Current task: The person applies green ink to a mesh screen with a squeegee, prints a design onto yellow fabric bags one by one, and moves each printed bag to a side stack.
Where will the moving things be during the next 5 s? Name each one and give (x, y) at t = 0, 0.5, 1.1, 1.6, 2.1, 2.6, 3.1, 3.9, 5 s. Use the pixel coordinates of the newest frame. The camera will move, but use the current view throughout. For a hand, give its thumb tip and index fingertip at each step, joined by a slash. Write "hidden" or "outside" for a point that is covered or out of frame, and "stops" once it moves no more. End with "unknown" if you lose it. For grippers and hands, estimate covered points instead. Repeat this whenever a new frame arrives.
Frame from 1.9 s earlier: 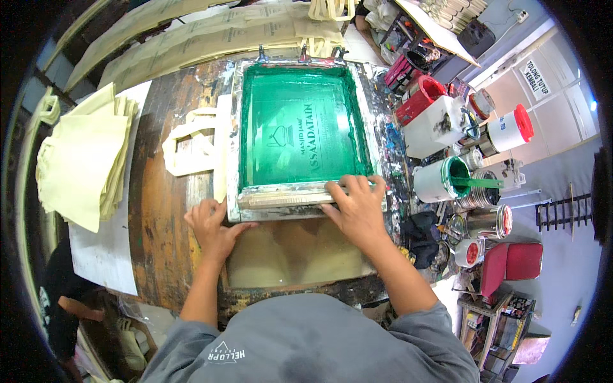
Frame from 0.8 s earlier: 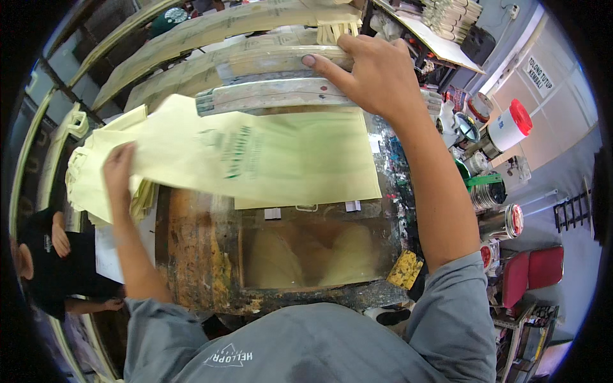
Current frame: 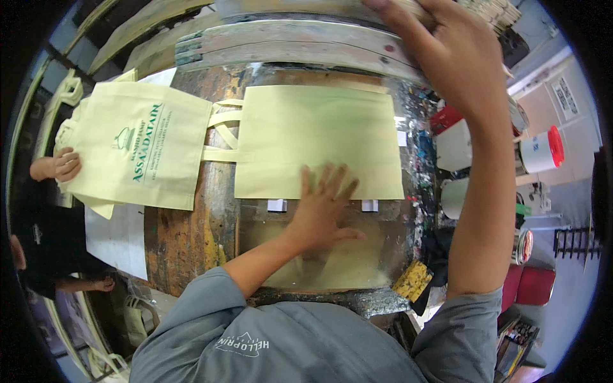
screen printing frame with green mesh: (306, 46) (334, 138) (331, 139) (334, 132) (331, 137) (331, 137) (331, 132) (330, 77) (329, 58)
wooden squeegee: (321, 8) (339, 129) (327, 124) (340, 49) (323, 67) (327, 144) (326, 195) (347, 31) (341, 23)
yellow fabric tote bag: (319, 144) (246, 136) (246, 136) (246, 136) (246, 136) (246, 136) (246, 136) (317, 141) (123, 154)
left hand: (359, 230)/(351, 178) (286, 212)/(252, 168) (289, 229)/(248, 183) (282, 198)/(239, 141) (317, 66)/(291, 62) (316, 151)/(289, 142) (276, 222)/(247, 185) (231, 146)/(224, 148) (357, 239)/(355, 189)
right hand: outside/(413, 38) (368, 159)/(381, 127) (354, 137)/(360, 122) (366, 69)/(369, 48) (344, 80)/(346, 58) (353, 158)/(354, 138) (361, 204)/(349, 185) (369, 34)/(414, 38) (345, 0)/(409, 38)

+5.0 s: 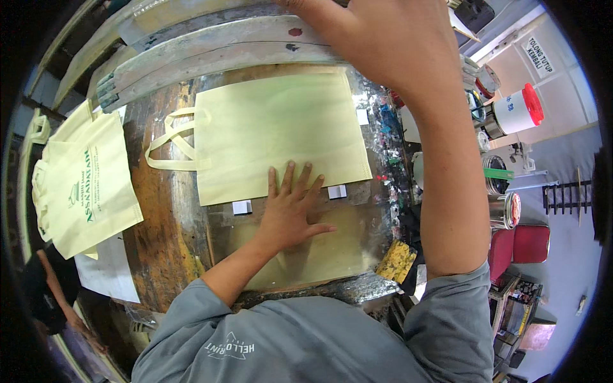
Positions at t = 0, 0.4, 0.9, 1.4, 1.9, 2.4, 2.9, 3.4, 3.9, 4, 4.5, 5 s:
screen printing frame with green mesh: (239, 53) (248, 121) (279, 125) (282, 127) (279, 126) (279, 126) (284, 126) (265, 101) (255, 34) (229, 54) (233, 64) (238, 76)
wooden squeegee: (249, 11) (251, 73) (294, 182) (272, 63) (272, 61) (283, 159) (290, 187) (264, 59) outside (245, 9) (254, 15) (262, 31)
yellow fabric tote bag: (280, 134) (198, 146) (198, 146) (198, 146) (198, 146) (198, 146) (198, 146) (198, 146) (258, 129) (198, 152) (59, 210) (59, 198)
left hand: (330, 228)/(319, 177) (223, 172)/(185, 123) (257, 226)/(211, 189) (251, 230)/(207, 191) (266, 66)/(241, 61) (276, 168)/(246, 161) (242, 224)/(212, 195) (213, 169)/(169, 151) (161, 121)/(154, 107) (101, 130)/(100, 113) (33, 264)/(31, 269) (98, 172)/(98, 173)
right hand: outside/(333, 9) (300, 78)/(337, 51) (325, 193)/(325, 169) (297, 73)/(295, 48) (300, 72)/(295, 50) (323, 159)/(311, 145) (320, 194)/(316, 175) (284, 84)/(346, 62) outside (278, 6)/outside (312, 11)/(354, 2) (297, 33)/(352, 26)

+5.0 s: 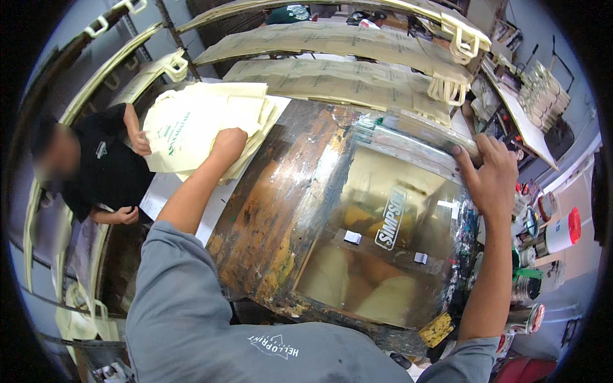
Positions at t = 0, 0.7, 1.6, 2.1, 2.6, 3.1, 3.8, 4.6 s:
screen printing frame with green mesh: (417, 151) (443, 151) (420, 184) (407, 194) (409, 197) (415, 197) (415, 197) (416, 165)
wooden squeegee: (441, 134) (455, 128) (427, 159) (399, 234) (413, 148) (414, 158) (397, 231) (442, 142)
yellow fabric tote bag: (244, 107) (367, 181) (352, 178) (352, 178) (352, 178) (352, 178) (352, 178) (396, 210)
left hand: (240, 141)/(239, 141) (389, 260)/(394, 218) (382, 198)/(362, 160) (354, 258)/(334, 213) (350, 251)/(330, 205) (409, 158)/(391, 146) (374, 243)/(364, 207) (344, 216)/(326, 197)
right hand: (459, 146)/(481, 152) (455, 128)/(479, 139) (446, 178)/(466, 165) (418, 249)/(425, 233) (428, 160)/(434, 143) (429, 175)/(432, 158) (411, 252)/(419, 234) (457, 150)/(481, 156)

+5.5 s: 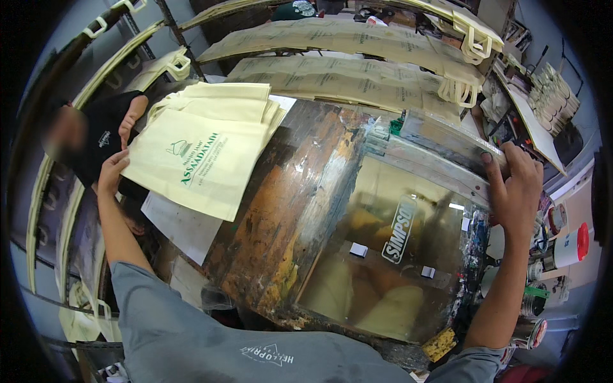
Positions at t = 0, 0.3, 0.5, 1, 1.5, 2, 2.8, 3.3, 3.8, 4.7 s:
screen printing frame with green mesh: (429, 168) (442, 168) (436, 167) (436, 157) (442, 153) (451, 163) (440, 157) (423, 207) (420, 211) (419, 217)
wooden squeegee: (458, 144) (466, 144) (461, 144) (464, 135) (461, 127) (472, 138) (463, 125) (415, 248) (433, 168) (425, 186)
yellow fabric tote bag: (196, 158) (150, 236) (150, 236) (150, 236) (150, 236) (150, 236) hidden hidden hidden hidden
yellow fabric tote bag: hidden hidden hidden (226, 113) (298, 150) (409, 203) (362, 184) stops
left hand: (140, 150)/(139, 140) (250, 126)/(248, 121) (273, 123)/(265, 121) (259, 147)/(245, 142) (336, 176)/(333, 175) (447, 255)/(443, 231) (419, 250)/(407, 202) (365, 267)/(349, 219) (363, 272)/(346, 222) (418, 187)/(401, 174)
right hand: (491, 157)/(509, 157) (492, 156)/(511, 156) (488, 157)/(508, 162) (486, 143)/(506, 152) (484, 135)/(503, 140) (480, 133)/(504, 154) (479, 147)/(503, 155) (429, 267)/(442, 247) (443, 185)/(450, 168) (442, 204)/(446, 185)

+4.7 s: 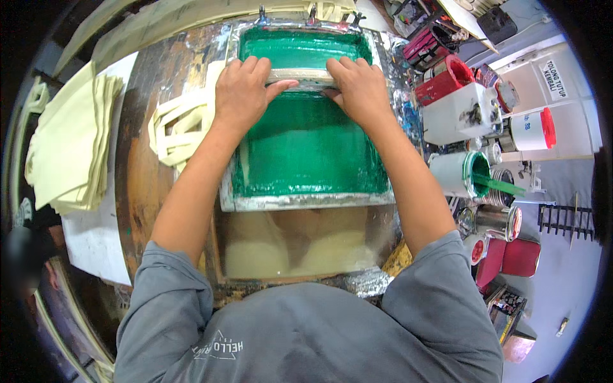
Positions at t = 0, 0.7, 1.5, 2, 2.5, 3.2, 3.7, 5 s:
screen printing frame with green mesh: (306, 120) (309, 108) (294, 66) (283, 29) (311, 20) (278, 48) (305, 109) (309, 110)
wooden squeegee: (302, 79) (309, 184) (330, 14) outside outside outside (317, 160) (306, 141)
yellow fabric tote bag: (213, 105) (213, 105) (298, 126) (271, 117) (76, 137) (51, 220) (51, 220) hidden
left hand: (291, 84)/(260, 77) (256, 208)/(217, 166) (233, 159)/(211, 155) (169, 104)/(167, 104) unknown
right hand: (334, 93)/(331, 69) (324, 201)/(340, 173) (354, 21)/(409, 27) outside/(407, 10) outside (365, 29)/(408, 23) (343, 178)/(353, 154) (340, 149)/(341, 129)

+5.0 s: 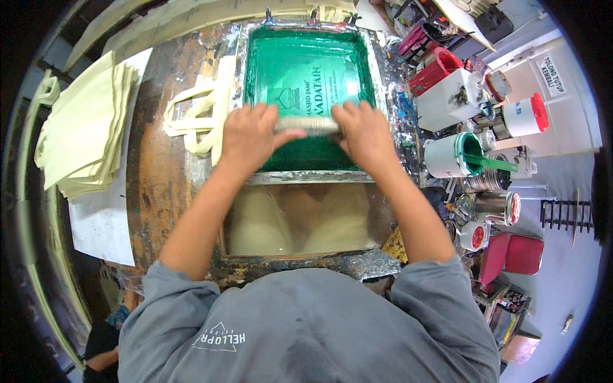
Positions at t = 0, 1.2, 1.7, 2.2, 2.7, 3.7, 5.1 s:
screen printing frame with green mesh: (308, 98) (290, 48) (294, 29) (318, 13) (298, 13) (306, 100) (308, 97)
wooden squeegee: (306, 125) (315, 4) outside outside outside (303, 57) (305, 141)
yellow fabric tote bag: (223, 105) (295, 113) (184, 99) (100, 114) (100, 114) (100, 114) hidden
yellow fabric tote bag: hidden hidden (337, 111) (337, 111) (308, 109) (221, 103) (221, 103)
left hand: (298, 134)/(267, 123) (230, 145)/(215, 147) (75, 96)/(75, 101) (187, 140)/(163, 111) (323, 168)/(298, 115) (266, 195)/(224, 151) (276, 172)/(242, 127)
right hand: (338, 135)/(338, 115) (334, 22)/(379, 4) outside outside/(396, 10) outside (328, 75)/(329, 56) (331, 156)/(336, 136)

